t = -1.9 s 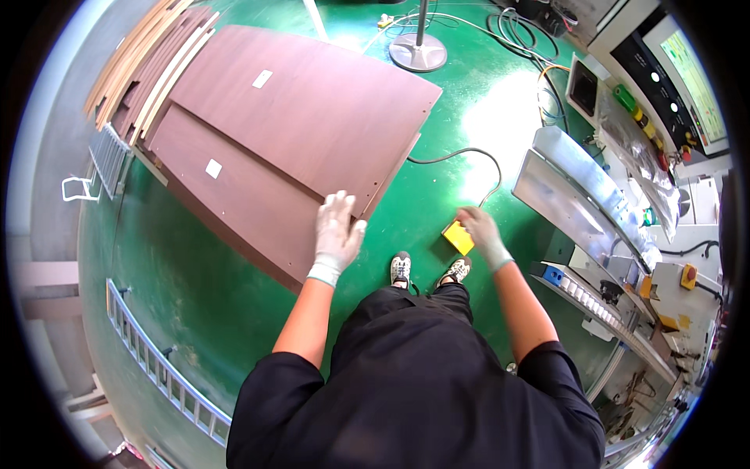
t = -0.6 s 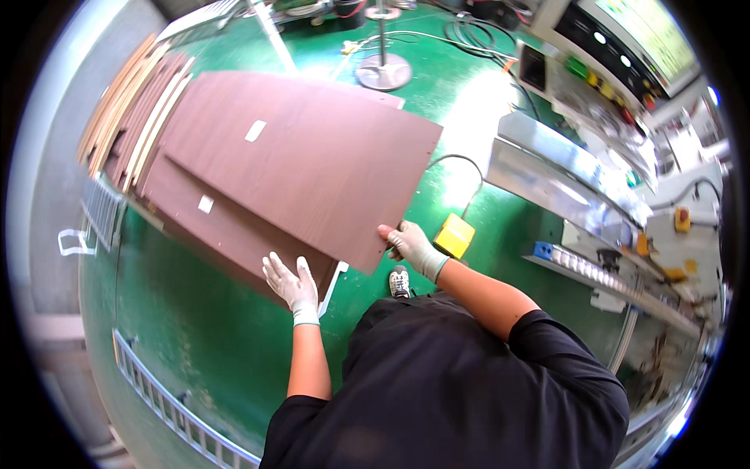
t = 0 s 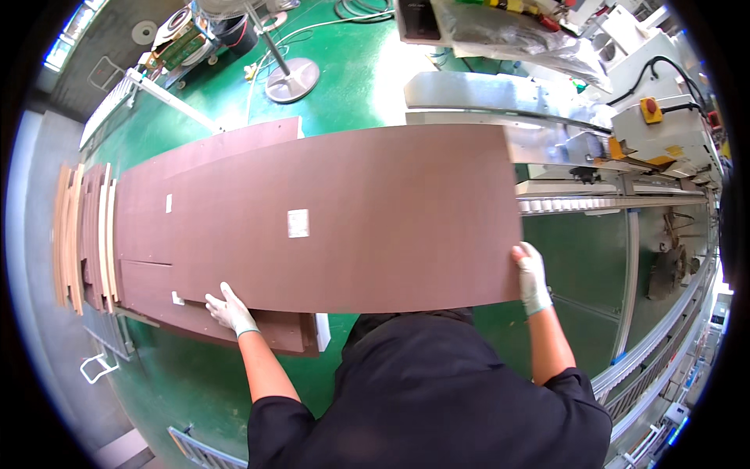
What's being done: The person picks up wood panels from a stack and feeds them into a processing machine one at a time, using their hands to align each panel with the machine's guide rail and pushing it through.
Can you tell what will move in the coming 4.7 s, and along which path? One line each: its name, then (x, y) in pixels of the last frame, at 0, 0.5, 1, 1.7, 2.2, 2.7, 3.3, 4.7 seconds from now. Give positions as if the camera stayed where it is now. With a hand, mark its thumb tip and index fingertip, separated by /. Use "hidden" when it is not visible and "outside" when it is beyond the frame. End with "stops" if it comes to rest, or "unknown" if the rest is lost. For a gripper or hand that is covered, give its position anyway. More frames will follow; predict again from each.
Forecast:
large wide brown wood panel: (342, 218) (386, 210) (414, 207) (444, 204) (505, 252) (551, 245) (542, 274) (598, 175)
left hand: (220, 284)/(205, 297) (200, 275)/(203, 278) (186, 278)/(188, 275) (205, 257)/(217, 261) (178, 220)/(192, 207) (323, 30)/(328, 24) (457, 91)/(433, 95) (480, 149)/(484, 124)
right hand: (512, 247)/(508, 243) (557, 252)/(545, 256) (561, 244)/(550, 255) (579, 214)/(570, 226) (589, 308)/(579, 292) (513, 378)/(505, 366) (460, 406)/(451, 397) (520, 439)/(506, 443)

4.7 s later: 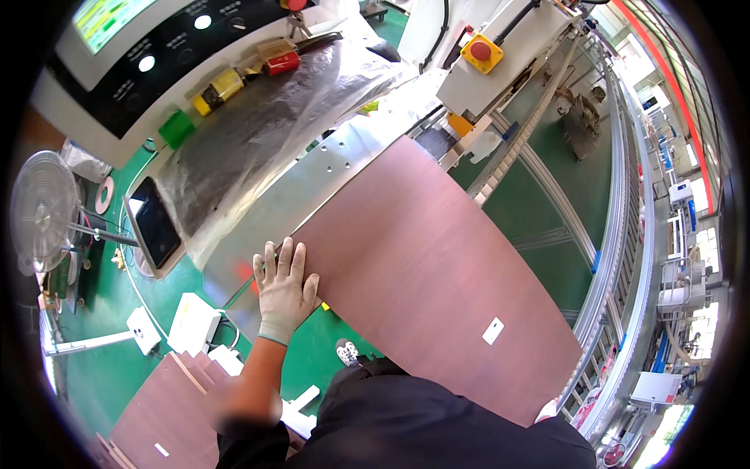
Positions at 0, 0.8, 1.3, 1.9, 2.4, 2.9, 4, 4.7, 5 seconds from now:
large wide brown wood panel: (439, 287) (587, 171) (535, 192) (611, 189) stops
long narrow brown wood panel: outside outside outside outside outside outside outside outside (293, 447)
left hand: (313, 277)/(298, 247) (384, 186)/(371, 160) (400, 153)/(377, 130) (378, 192)/(366, 173) (262, 461)/outside outside outside/(292, 463) outside/(250, 460) (241, 440)/(244, 418)
right hand: (559, 392)/(552, 398) (578, 344)/(573, 358) (586, 308)/(586, 326) (466, 306)/(465, 313) (457, 270)/(460, 278) (353, 337)/(355, 335) (340, 395)/(332, 390) (407, 351)/(401, 336) (443, 315)/(435, 305)

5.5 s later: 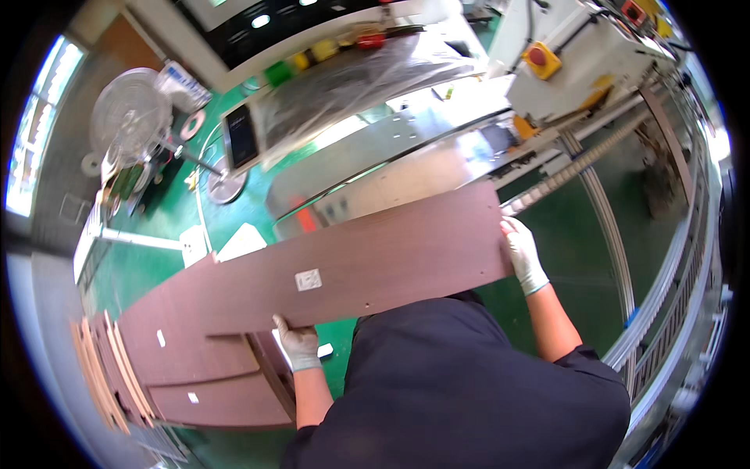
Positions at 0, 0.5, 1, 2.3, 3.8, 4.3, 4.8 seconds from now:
long narrow brown wood panel: (346, 267) (379, 211) (416, 180) (465, 157) (564, 124) (575, 140) (575, 140)
left hand: (274, 315)/(283, 300) (288, 305)/(301, 291) (285, 295)/(303, 286) (355, 246)/(331, 222) (391, 190)/(378, 168) (374, 273)/(362, 249) (264, 364)/(250, 367)
right hand: (501, 225)/(497, 218) (479, 191)/(488, 169) (501, 170)/(519, 158) (545, 157)/(556, 160) (534, 162)/(543, 158) (492, 181)/(486, 173) (376, 260)/(374, 253)

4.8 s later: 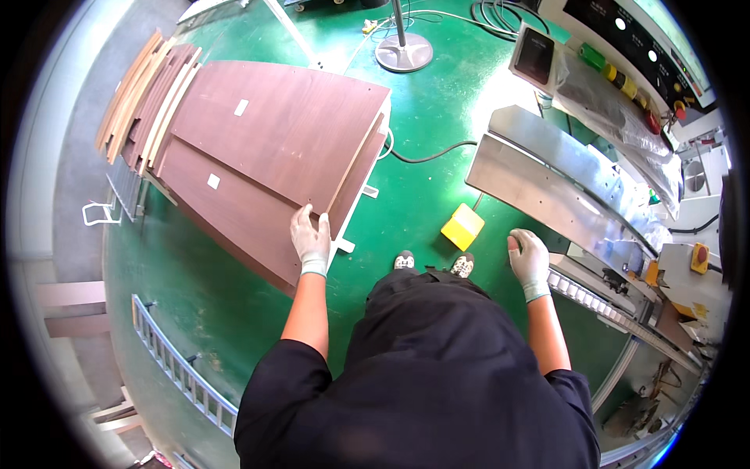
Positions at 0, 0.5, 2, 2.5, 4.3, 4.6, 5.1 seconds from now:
wide brown wood panel with drilled holes: (275, 127) (275, 127) (269, 123) (277, 149) (268, 273) (276, 282) (306, 272)
left hand: (325, 216)/(308, 206) (339, 208)/(323, 184) (351, 285)/(359, 283) (327, 272)/(341, 268) (252, 399)/(266, 392) (242, 393)/(255, 392) (217, 367)/(226, 370)
right hand: (512, 240)/(515, 234) (517, 236)/(522, 235) (362, 139)/(367, 150) (379, 201)/(382, 205) (342, 165)/(350, 145) (359, 174)/(382, 173) (433, 195)/(446, 211)

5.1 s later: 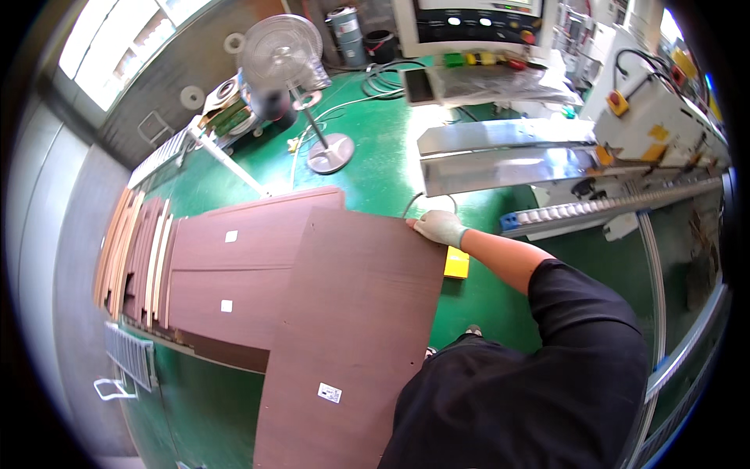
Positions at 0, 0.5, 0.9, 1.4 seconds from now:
wide brown wood panel with drilled holes: (346, 346) (443, 284) (519, 263) (559, 292)
left hand: outside (254, 405)/(249, 408) (329, 216)/(327, 229) (470, 158)/(454, 169)
right hand: (410, 221)/(428, 231) (577, 244)/(570, 260) (631, 340)/(614, 347) (560, 467)/(552, 458)

